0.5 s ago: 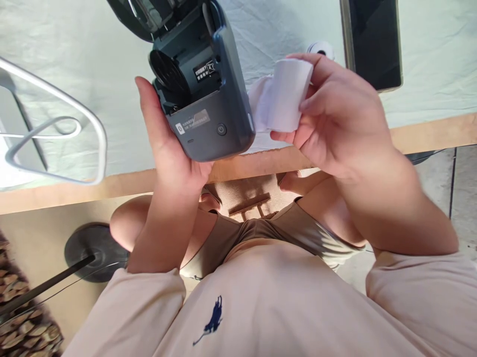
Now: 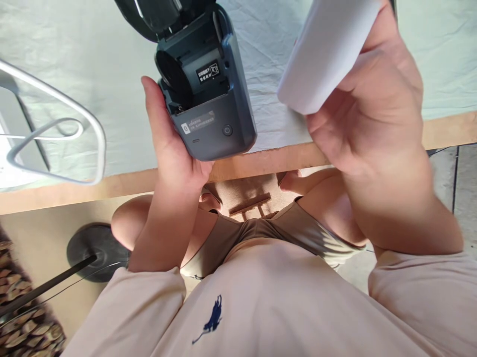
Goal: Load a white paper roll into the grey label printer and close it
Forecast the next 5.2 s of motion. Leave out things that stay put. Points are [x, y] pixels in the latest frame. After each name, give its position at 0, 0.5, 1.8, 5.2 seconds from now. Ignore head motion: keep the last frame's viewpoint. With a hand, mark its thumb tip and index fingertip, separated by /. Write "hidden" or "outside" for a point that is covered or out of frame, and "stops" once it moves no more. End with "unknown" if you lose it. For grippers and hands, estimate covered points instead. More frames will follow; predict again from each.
grey label printer: [206, 87] [234, 107] [247, 113] [249, 123]
short white paper roll with wide black core: [332, 45] [304, 54] [255, 102] [251, 121]
left hand: [140, 64]/[210, 48] [186, 60]/[236, 82] [225, 88]/[239, 103] [226, 98]/[241, 98]
right hand: [321, 67]/outside [299, 82]/[307, 51] [261, 100]/[261, 97] [265, 114]/[268, 106]

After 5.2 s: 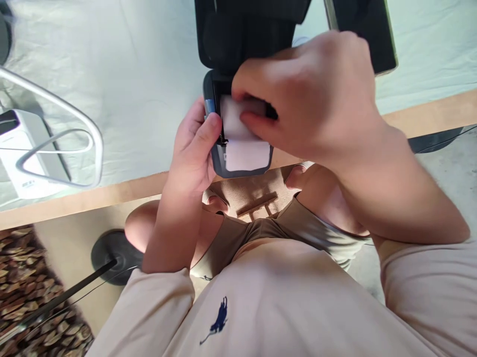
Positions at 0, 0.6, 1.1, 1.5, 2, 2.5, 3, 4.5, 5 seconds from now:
grey label printer: [238, 121] [220, 107] [204, 102] [206, 101] [220, 106] [222, 111] [221, 112] [224, 113] [228, 114]
long white paper roll with narrow core: hidden [295, 59] [295, 59] [293, 60] [269, 72] [234, 89] [221, 97] [222, 108] hidden
short white paper roll with wide black core: [242, 119] [258, 112] [268, 108] [264, 118] stops
left hand: [211, 100]/[229, 99] [183, 84]/[216, 84] [144, 70]/[201, 75] [154, 73]/[203, 74] [187, 85]/[210, 87] [199, 92]/[211, 88] [197, 90]/[212, 88] [228, 114]/[216, 88] [253, 141]/[168, 61]

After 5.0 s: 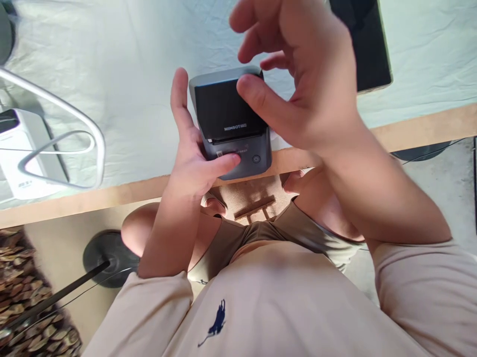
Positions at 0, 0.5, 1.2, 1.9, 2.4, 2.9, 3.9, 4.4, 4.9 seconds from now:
grey label printer: [231, 123] [225, 122] [229, 119] [218, 119] [223, 125] [224, 131] [225, 129] [228, 129] [222, 131]
long white paper roll with narrow core: hidden hidden [230, 103] [219, 120] [233, 153] [225, 164] [226, 156] [241, 117] outside
left hand: [256, 151]/[173, 70] [193, 87]/[231, 84] [189, 92]/[214, 91] [218, 130]/[218, 111] [225, 146]/[219, 114] [188, 107]/[222, 107] [183, 104]/[217, 105] [197, 106]/[223, 108] [195, 110]/[219, 118]
right hand: [251, 76]/[232, 29] [230, 95]/[260, 98] [245, 106]/[238, 101] [230, 43]/[233, 75] [217, 93]/[201, 58] [220, 137]/[194, 81] [229, 140]/[205, 72] [248, 124]/[238, 88] outside

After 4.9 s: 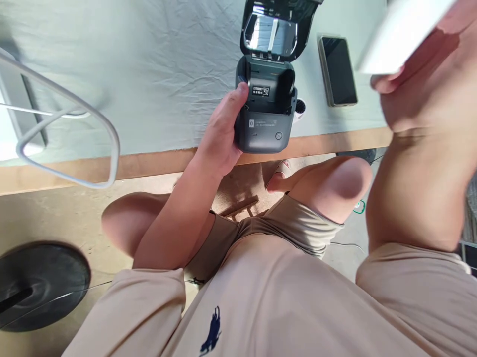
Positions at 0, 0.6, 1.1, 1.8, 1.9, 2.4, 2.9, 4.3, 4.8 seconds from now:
long white paper roll with narrow core: [406, 32] [313, 86] stops
short white paper roll with wide black core: [299, 109] [299, 109] [319, 101] [299, 55] [278, 80] [265, 93] [273, 102] [275, 103] [278, 108]
left hand: [250, 80]/[265, 92] [241, 73]/[274, 72] [239, 70]/[273, 74] [254, 73]/[264, 94] [254, 77]/[264, 88] [256, 89]/[262, 93] [270, 134]/[250, 83] [245, 79]/[271, 87] [259, 92]/[263, 99]
right hand: [416, 41]/[390, 2] [319, 99]/[329, 65] [308, 107]/[324, 86] [294, 103]/[287, 48] [288, 109]/[265, 53] [264, 120]/[259, 115] [311, 3]/[300, 33] unknown

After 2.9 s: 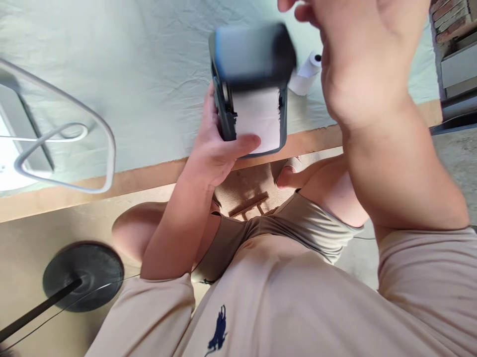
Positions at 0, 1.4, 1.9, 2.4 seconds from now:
grey label printer: [251, 94] [255, 109] [257, 112] [243, 93]
short white paper roll with wide black core: [256, 103] [257, 106] [266, 108] [314, 107]
left hand: [260, 138]/[233, 80] [223, 79]/[252, 85] [241, 91]/[248, 99] [208, 81]/[238, 78]

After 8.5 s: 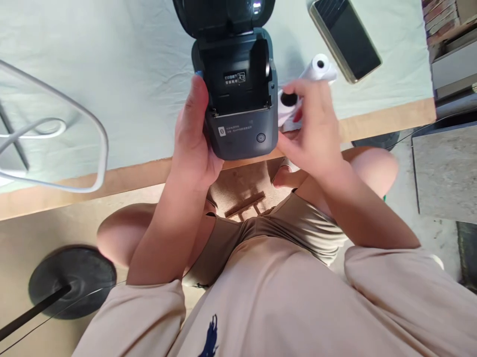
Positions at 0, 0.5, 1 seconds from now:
grey label printer: [236, 94] [236, 94] [243, 107]
short white paper roll with wide black core: [288, 105] [316, 132] [263, 70]
left hand: [202, 46]/[246, 50] [196, 47]/[244, 59] [220, 79]/[245, 83]
right hand: [271, 127]/[283, 90] [313, 127]/[310, 103] [254, 92]/[258, 56]

